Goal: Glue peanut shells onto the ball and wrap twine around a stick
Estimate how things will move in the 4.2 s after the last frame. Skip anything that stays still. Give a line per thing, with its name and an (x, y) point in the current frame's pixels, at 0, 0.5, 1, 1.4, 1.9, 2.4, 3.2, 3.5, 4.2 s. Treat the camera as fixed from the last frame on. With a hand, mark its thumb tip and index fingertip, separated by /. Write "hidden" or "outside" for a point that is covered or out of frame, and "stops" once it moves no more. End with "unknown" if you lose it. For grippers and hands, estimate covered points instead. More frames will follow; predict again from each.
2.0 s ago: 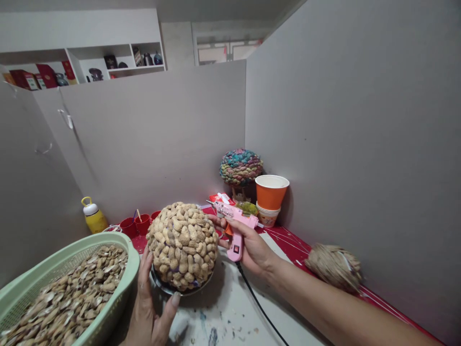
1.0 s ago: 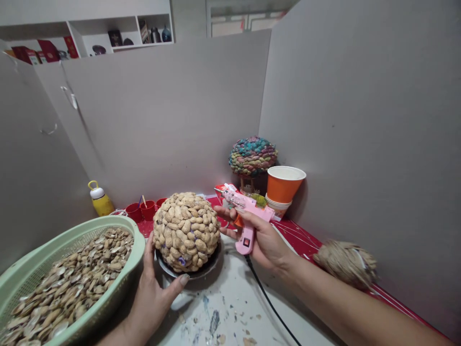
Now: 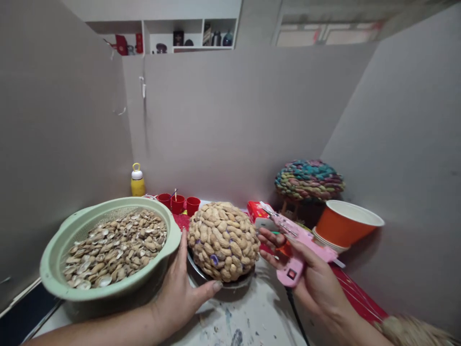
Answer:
ball covered in peanut shells: (223, 241) (222, 243) (222, 243) (222, 240) (230, 238) (232, 240) (247, 232) (254, 233) (224, 231)
pink hot glue gun: (301, 242) (295, 244) (292, 244) (290, 239) (295, 241) (294, 241) (353, 257) (418, 249) (342, 242)
left hand: (214, 280)/(184, 230) (214, 290)/(191, 243) (214, 288)/(194, 243) (213, 278)/(190, 239) (224, 269)/(193, 237) (219, 251)/(193, 231) (227, 259)/(201, 223) (221, 254)/(203, 222) (217, 255)/(195, 230)
right hand: (284, 236)/(281, 238) (279, 239)/(278, 241) (275, 241)/(275, 237) (274, 235)/(273, 240) (276, 236)/(269, 228) (276, 237)/(267, 238) (321, 266)/(302, 249) (375, 247)/(336, 227) (317, 238)/(298, 236)

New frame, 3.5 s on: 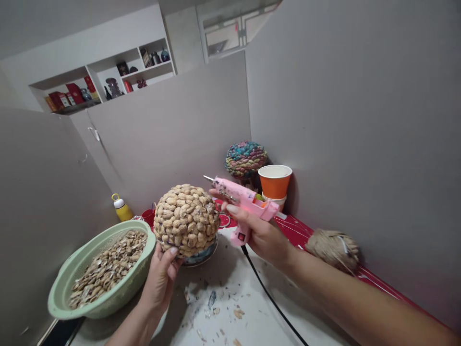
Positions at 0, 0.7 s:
pink hot glue gun: (245, 199) (230, 207)
right hand: (226, 206)/(217, 200) (216, 210)/(214, 212)

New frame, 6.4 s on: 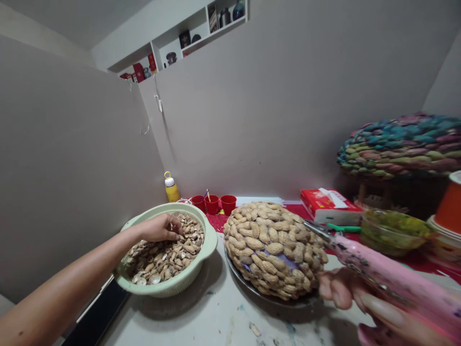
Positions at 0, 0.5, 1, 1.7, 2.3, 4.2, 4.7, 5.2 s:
pink hot glue gun: hidden hidden (444, 306) outside outside hidden hidden (444, 295)
peanut shell: hidden (178, 226) (185, 222) (275, 247) (273, 245) (274, 241) (274, 244) (275, 249)
left hand: (180, 240)/(183, 238) (181, 224)/(185, 223) (185, 223)/(186, 220) (281, 253)/(272, 245) (270, 247)/(273, 244) (271, 238)/(269, 240) (268, 247)/(270, 245) (269, 244)/(267, 249)

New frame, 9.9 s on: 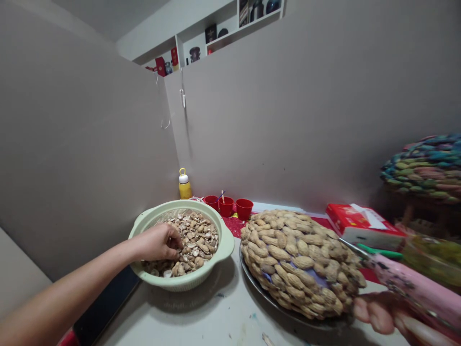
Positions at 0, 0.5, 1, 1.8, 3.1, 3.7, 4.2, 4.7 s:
peanut shell: hidden (182, 239) (230, 266) (314, 250) (311, 247) (321, 256) (349, 321) outside
left hand: (177, 257)/(182, 253) (184, 241)/(181, 240) (230, 257)/(226, 256) (334, 259)/(306, 245) (297, 246)/(320, 247) (300, 249)/(322, 253) (370, 333)/(328, 305) outside

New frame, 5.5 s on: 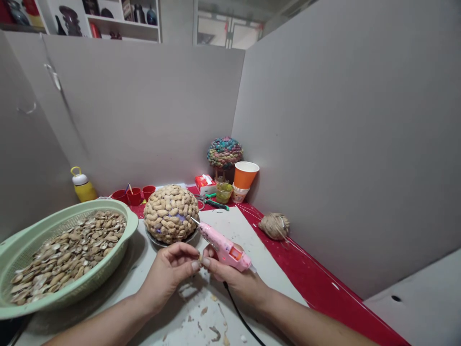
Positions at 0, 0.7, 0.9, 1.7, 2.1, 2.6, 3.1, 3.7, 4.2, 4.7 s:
pink hot glue gun: (225, 247) (227, 254) (228, 253) (242, 274) (239, 276) (238, 275) stops
peanut shell: (200, 262) (203, 263) (204, 262) (191, 246) (190, 246) (191, 246) (191, 245) (189, 243) stops
left hand: (202, 263)/(199, 257) (205, 267)/(200, 261) (202, 261)/(198, 256) (190, 245)/(183, 240) (189, 245)/(182, 241) (190, 247)/(182, 242) (190, 245)/(182, 240) (188, 243)/(181, 239) (188, 242)/(180, 238) (187, 241)/(179, 236)
right hand: (203, 259)/(207, 261) (207, 266)/(210, 264) (210, 261)/(214, 261) (222, 277)/(237, 277) (221, 278)/(238, 279) (221, 275)/(242, 277) (221, 276)/(241, 276) stops

